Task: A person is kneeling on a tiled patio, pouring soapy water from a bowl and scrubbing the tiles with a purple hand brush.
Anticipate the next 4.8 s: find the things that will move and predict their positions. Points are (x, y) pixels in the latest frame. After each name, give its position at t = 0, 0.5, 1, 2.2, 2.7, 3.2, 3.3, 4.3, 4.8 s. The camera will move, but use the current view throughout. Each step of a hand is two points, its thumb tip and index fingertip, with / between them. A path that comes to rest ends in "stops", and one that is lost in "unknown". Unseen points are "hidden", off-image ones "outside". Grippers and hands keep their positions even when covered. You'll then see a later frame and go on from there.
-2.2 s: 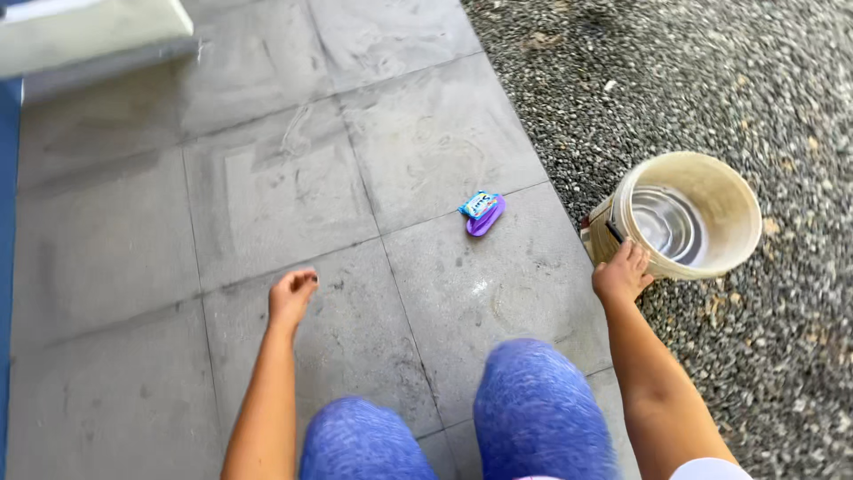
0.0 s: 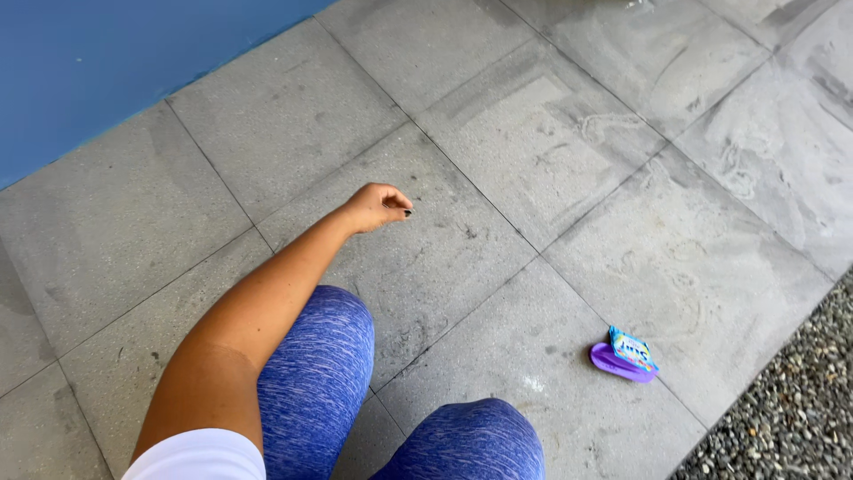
purple scrub brush: (620, 364) (620, 364) (620, 364) (620, 364) (620, 364) (620, 364) (620, 364) (574, 373) (557, 403)
round metal bowl: hidden hidden hidden (416, 208) (400, 192) (398, 192) (395, 187) (270, 182) (235, 109)
left hand: (412, 224)/(417, 212) (427, 218)/(432, 206) (520, 278)/(529, 269) (383, 226)/(383, 224) (369, 216)/(361, 216) (367, 220)/(363, 218) (365, 220)/(363, 218) (245, 209)/(249, 209) (199, 124)/(209, 121)

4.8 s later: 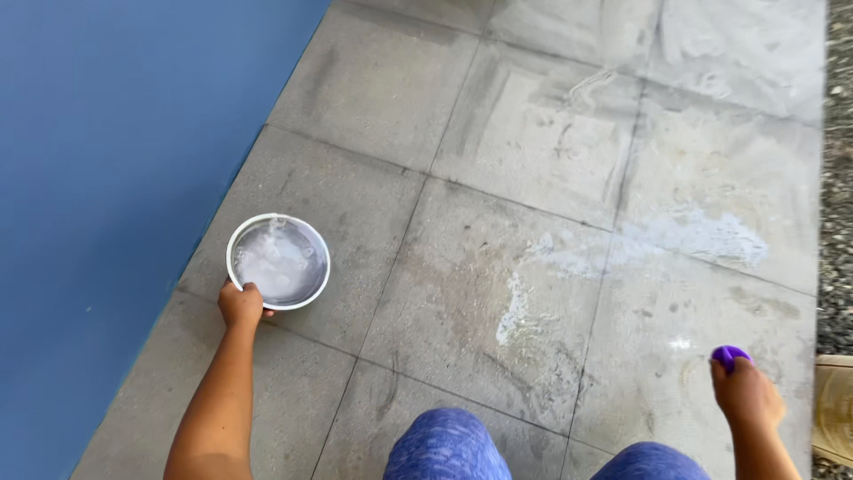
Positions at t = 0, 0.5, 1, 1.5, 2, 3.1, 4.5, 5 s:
purple scrub brush: (730, 361) (646, 350) (626, 379) (608, 385) (593, 372) (449, 305) (463, 228) (548, 247)
round metal bowl: (277, 261) (407, 292) (565, 328) (611, 313) (724, 413) (669, 407) stops
left hand: (251, 297)/(253, 286) (376, 313)/(371, 309) (520, 327)/(519, 323) (570, 314)/(565, 312) (641, 389)/(635, 372) (462, 330)/(453, 293) (459, 226)/(470, 231) (545, 251)/(538, 249)
right hand: (716, 368)/(730, 379) (636, 363)/(638, 345) (601, 368)/(604, 356) (684, 350)/(649, 338) (738, 454)/(740, 453) (691, 433)/(701, 441) unknown

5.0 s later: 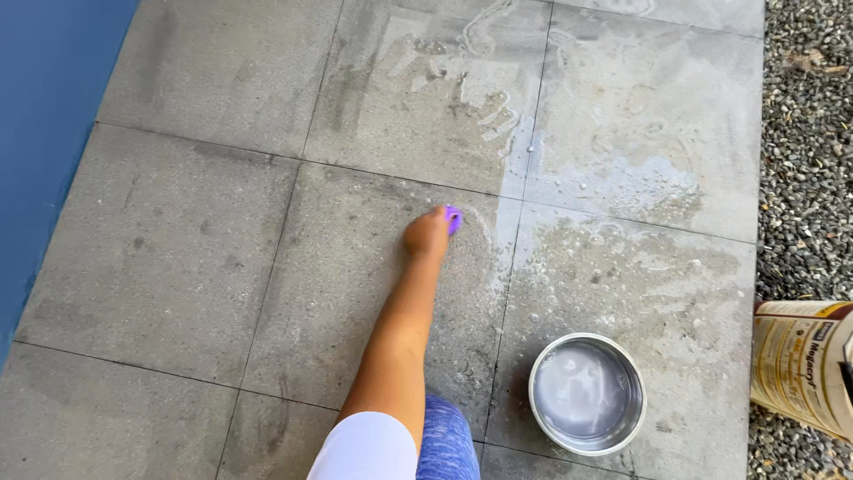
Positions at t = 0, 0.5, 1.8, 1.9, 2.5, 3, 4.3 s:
purple scrub brush: (448, 221) (439, 340) (426, 248) (422, 210) (407, 259) (306, 296) (340, 334)
left hand: (448, 226)/(441, 224) (453, 347)/(442, 340) (446, 261)/(432, 245) (444, 223)/(425, 193) (425, 264)/(411, 251) (322, 298)/(314, 301) (356, 335)/(334, 330)

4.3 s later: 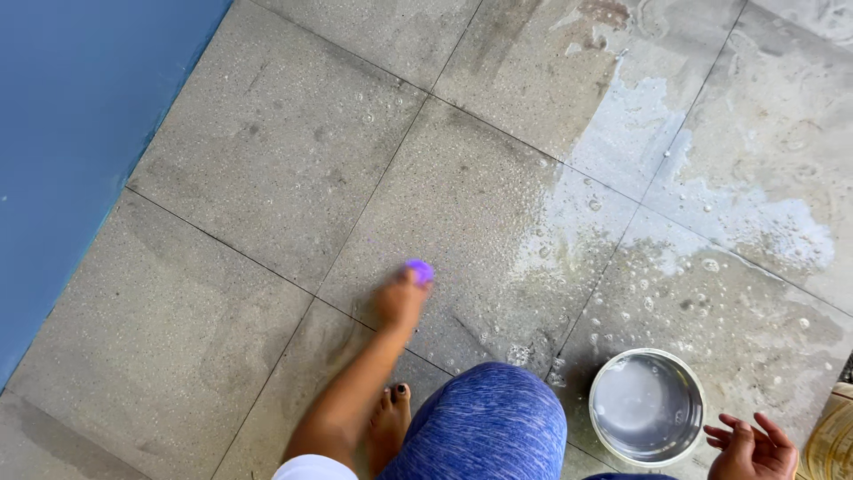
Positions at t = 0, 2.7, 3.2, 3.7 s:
purple scrub brush: (417, 275) (437, 133) (357, 220) (223, 207)
left hand: (431, 280)/(412, 269) (433, 135)/(430, 153) (371, 232)/(362, 219) (245, 204)/(228, 193)

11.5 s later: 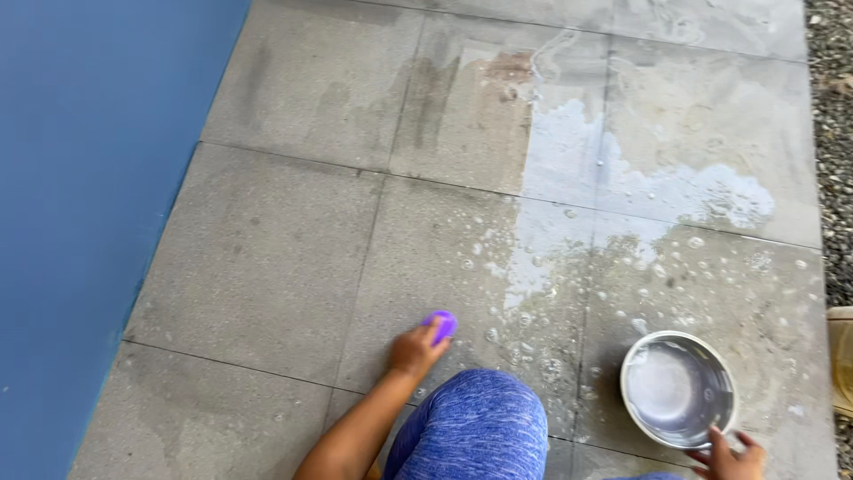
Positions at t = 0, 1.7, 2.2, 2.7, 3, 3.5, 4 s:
purple scrub brush: (439, 328) (235, 394) (330, 391) outside (211, 394) outside (121, 362)
round metal bowl: (678, 389) (637, 396) (497, 358) (397, 330) (355, 355) (349, 363) (349, 363)
left hand: (450, 344)/(443, 321) (260, 403)/(232, 396) (346, 403)/(326, 378) outside (230, 401)/(200, 386) outside (144, 366)/(119, 363)

